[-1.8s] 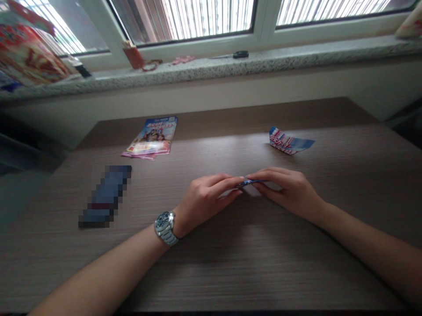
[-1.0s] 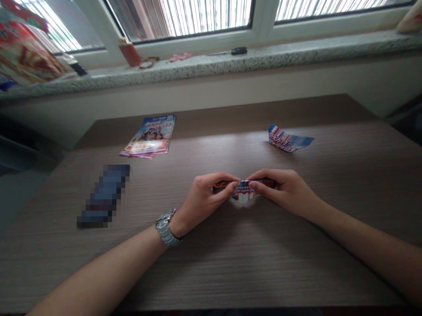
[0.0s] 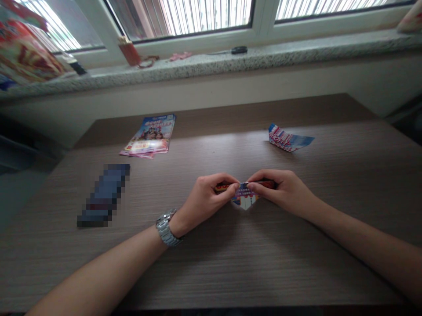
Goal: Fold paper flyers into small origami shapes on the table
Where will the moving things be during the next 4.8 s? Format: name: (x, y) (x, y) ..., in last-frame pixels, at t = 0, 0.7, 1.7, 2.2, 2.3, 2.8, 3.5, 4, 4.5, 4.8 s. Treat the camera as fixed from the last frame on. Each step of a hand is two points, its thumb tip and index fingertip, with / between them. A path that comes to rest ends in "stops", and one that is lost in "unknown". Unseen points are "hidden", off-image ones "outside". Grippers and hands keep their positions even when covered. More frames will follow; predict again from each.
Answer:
left hand: (240, 188)/(241, 190) (242, 188)/(241, 191) (238, 185)/(236, 188) (237, 185)/(236, 187) (237, 185)/(235, 187) (235, 184)/(234, 186) (235, 182)/(233, 186) (236, 185)/(234, 187) (237, 186)/(236, 188) (238, 187)/(237, 189)
right hand: (248, 187)/(247, 189) (249, 189)/(246, 189) (251, 186)/(248, 187) (253, 185)/(248, 184) (254, 185)/(248, 185) (255, 182)/(248, 180) (259, 175)/(255, 183) (257, 182)/(255, 184) (254, 185)/(249, 183) (251, 187)/(249, 190)

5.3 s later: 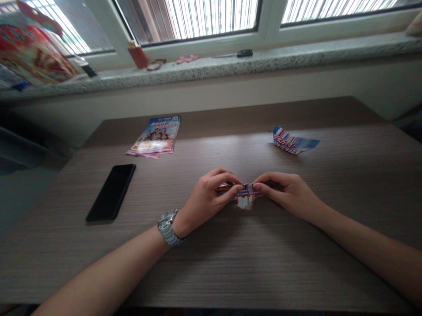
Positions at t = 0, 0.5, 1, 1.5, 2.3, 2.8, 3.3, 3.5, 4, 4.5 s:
left hand: (241, 187)/(243, 188) (196, 184)/(195, 169) (155, 187)/(149, 172) (160, 188)/(152, 173) (238, 193)/(239, 187) (245, 192)/(245, 196) (246, 191)/(245, 191) (246, 191)/(245, 194) (247, 193)/(245, 190) (248, 193)/(246, 194)

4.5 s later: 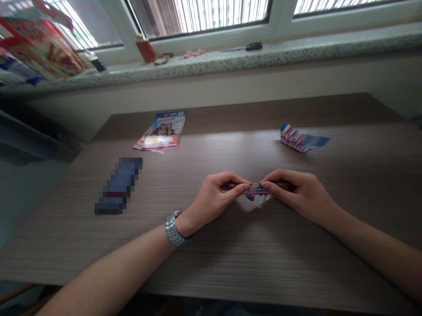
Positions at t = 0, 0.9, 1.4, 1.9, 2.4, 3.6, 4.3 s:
colorful folded paper boat shape: (256, 190) (256, 186) (255, 187) (253, 184) (255, 186) (253, 176) (253, 186)
left hand: (252, 188)/(250, 189) (245, 184)/(247, 179) (242, 180)/(241, 185) (237, 177)/(239, 180) (245, 189)/(246, 189) (239, 191)/(249, 184) (251, 214)/(262, 196)
right hand: (263, 185)/(262, 190) (268, 181)/(266, 185) (267, 183)/(265, 185) (268, 183)/(266, 184) (268, 189)/(263, 183) (272, 180)/(261, 176) (266, 183)/(257, 177)

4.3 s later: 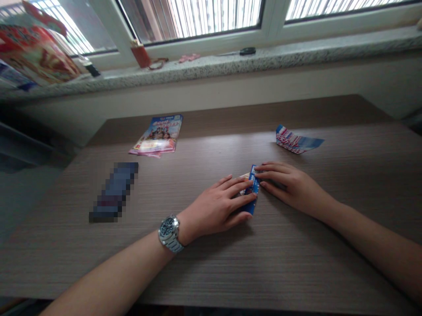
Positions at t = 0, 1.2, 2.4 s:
left hand: (250, 217)/(260, 198) (252, 211)/(258, 193) (250, 204)/(255, 187)
right hand: (264, 184)/(255, 179) (258, 165)/(261, 167) (255, 168)/(257, 170)

